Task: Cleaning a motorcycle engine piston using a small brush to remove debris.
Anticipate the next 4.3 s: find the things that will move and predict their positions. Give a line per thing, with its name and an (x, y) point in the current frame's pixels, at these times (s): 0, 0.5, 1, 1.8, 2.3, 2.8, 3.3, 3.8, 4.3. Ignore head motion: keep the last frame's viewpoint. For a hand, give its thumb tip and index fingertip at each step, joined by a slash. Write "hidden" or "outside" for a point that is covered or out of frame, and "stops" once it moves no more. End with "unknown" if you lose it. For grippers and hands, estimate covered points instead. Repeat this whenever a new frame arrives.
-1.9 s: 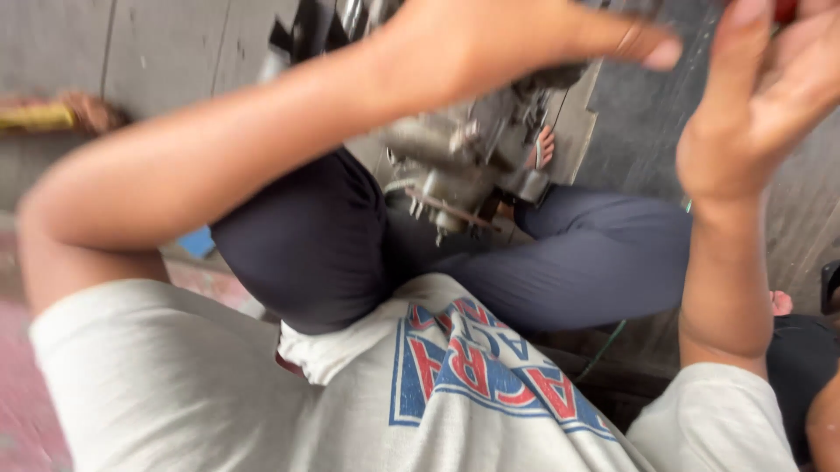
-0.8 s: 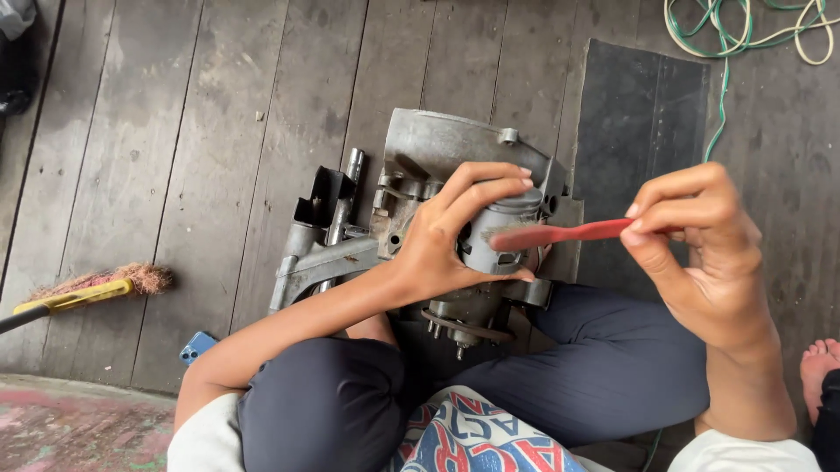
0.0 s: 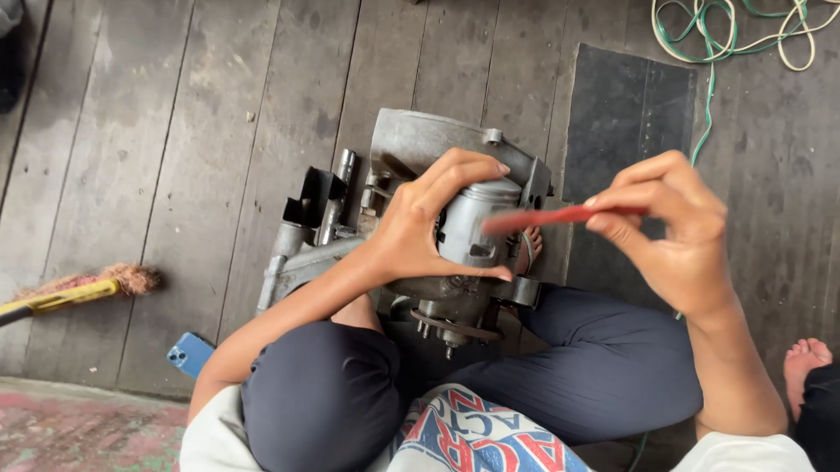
small red-handled brush: (564, 215) (545, 223) (569, 214) (525, 247) (524, 248) (554, 218) (545, 223) (519, 247) (558, 211)
left hand: (508, 273)/(501, 173) (497, 275)/(491, 173) (491, 278)/(491, 182) (489, 260)/(488, 190) (487, 263)/(482, 179) (486, 268)/(483, 178) (479, 277)/(480, 178) (474, 271)/(480, 181) (481, 275)/(484, 179)
right hand: (586, 221)/(596, 205) (568, 230)/(573, 211) (586, 218)/(595, 203) (556, 245)/(557, 230) (552, 244)/(553, 229) (578, 218)/(585, 203) (570, 222)/(576, 206) (550, 246)/(545, 232) (574, 215)/(582, 200)

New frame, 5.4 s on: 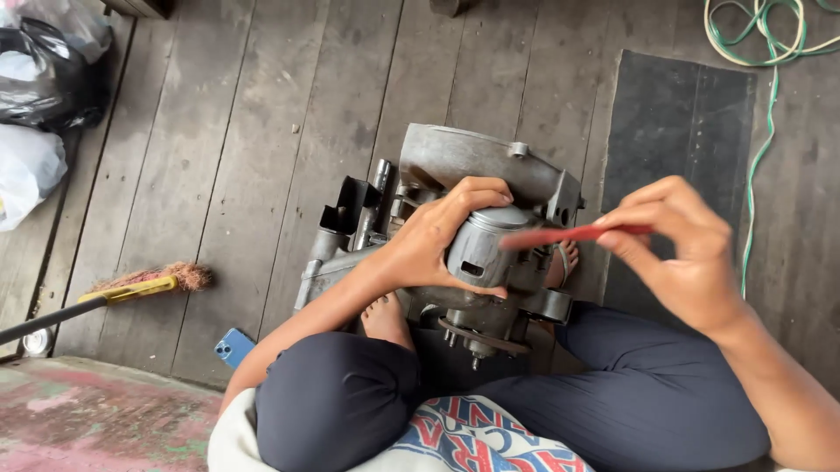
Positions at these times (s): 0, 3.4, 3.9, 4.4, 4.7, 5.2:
small red-handled brush: (575, 233) (506, 201) (515, 206) (509, 207) (490, 189) (505, 200)
left hand: (500, 294)/(505, 202) (510, 304)/(526, 206) (510, 302)/(526, 218) (502, 299)/(524, 218) (496, 293)/(517, 210) (505, 298)/(520, 209)

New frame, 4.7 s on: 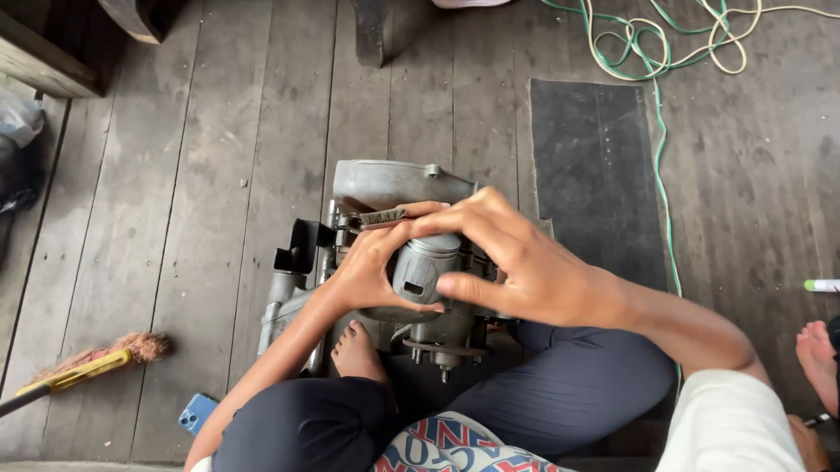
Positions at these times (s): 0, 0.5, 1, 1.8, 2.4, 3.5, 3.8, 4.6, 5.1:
small red-handled brush: (409, 211) (423, 218) (479, 247) (470, 248) (464, 268) (462, 283) (464, 275) (462, 291) (466, 270)
right hand: (447, 287)/(422, 229) (458, 235)/(442, 203) (501, 248)/(483, 231) (505, 244)/(472, 245) (496, 251)/(465, 257) (496, 267)/(461, 269) (497, 263)/(464, 263) (497, 272)/(463, 274) (501, 259)/(464, 259)

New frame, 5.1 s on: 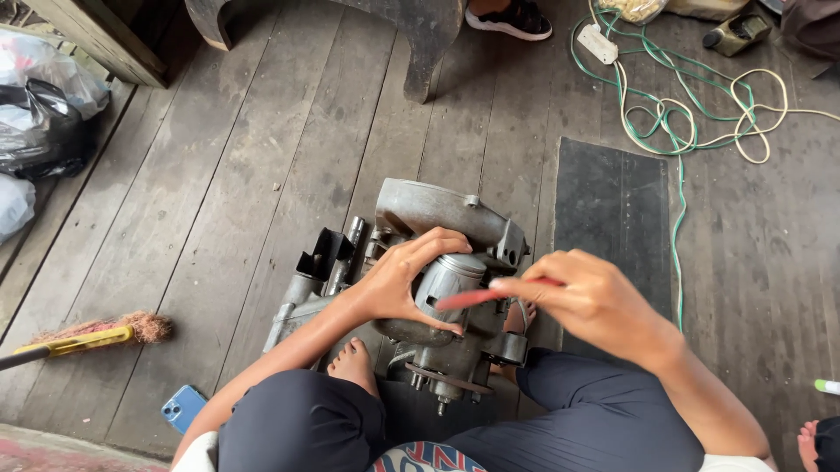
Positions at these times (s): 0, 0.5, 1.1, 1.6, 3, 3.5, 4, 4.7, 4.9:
small red-handled brush: (496, 292) (518, 263) (492, 298) (494, 292) (498, 285) (494, 295) (494, 293) (481, 296) (500, 270)
right hand: (531, 288)/(497, 281) (546, 270)/(515, 261) (530, 305)/(494, 288) (534, 298)/(498, 282) (536, 299)/(499, 280) (537, 308)/(499, 285) (537, 304)/(499, 283) (517, 295)/(483, 284) (532, 275)/(501, 265)

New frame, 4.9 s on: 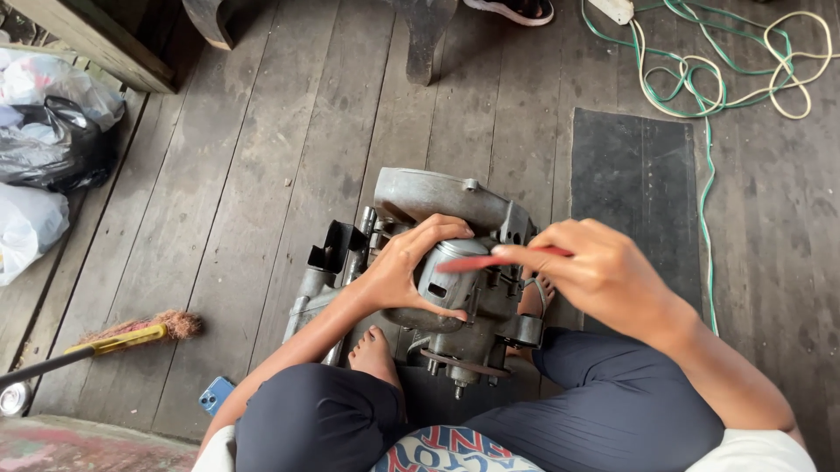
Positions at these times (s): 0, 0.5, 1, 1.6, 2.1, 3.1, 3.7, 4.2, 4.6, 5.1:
small red-handled brush: (501, 258) (513, 260) (486, 295) (525, 251) (494, 287) (527, 251) (494, 295) (515, 262) (517, 260) (536, 246)
right hand: (535, 261)/(502, 253) (550, 275)/(509, 257) (529, 299)/(489, 282) (548, 267)/(515, 250) (533, 293)/(493, 278) (548, 269)/(516, 253) (530, 295)/(497, 285) (550, 272)/(513, 258) (550, 273)/(517, 258) (561, 262)/(527, 243)

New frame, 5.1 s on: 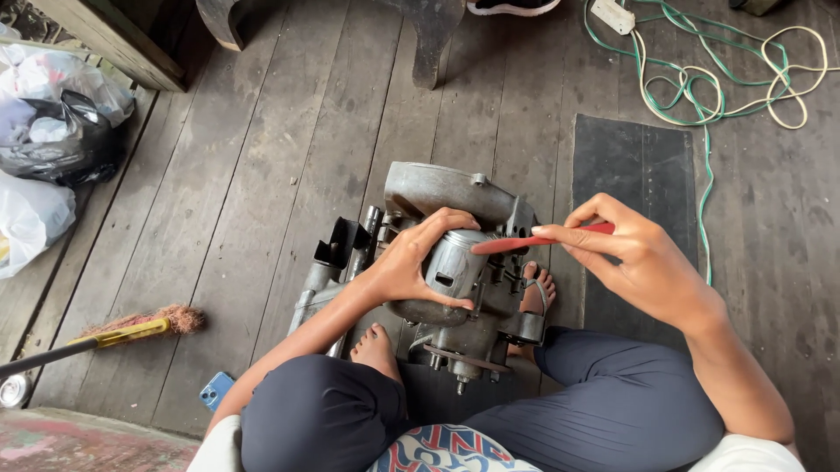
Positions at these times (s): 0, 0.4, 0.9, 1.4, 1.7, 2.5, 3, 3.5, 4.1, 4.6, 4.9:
small red-handled brush: (541, 239) (539, 237) (506, 262) (496, 282) (496, 283) (499, 277) (500, 277) (520, 248) (499, 278) (496, 283) (501, 271)
right hand: (565, 255)/(532, 235) (563, 255)/(530, 235) (541, 278)/(508, 263) (541, 287)/(500, 274) (534, 289)/(496, 274) (537, 283)/(501, 269) (535, 283)/(503, 268) (553, 264)/(516, 246) (537, 287)/(500, 269) (536, 284)/(499, 272) (537, 283)/(502, 266)

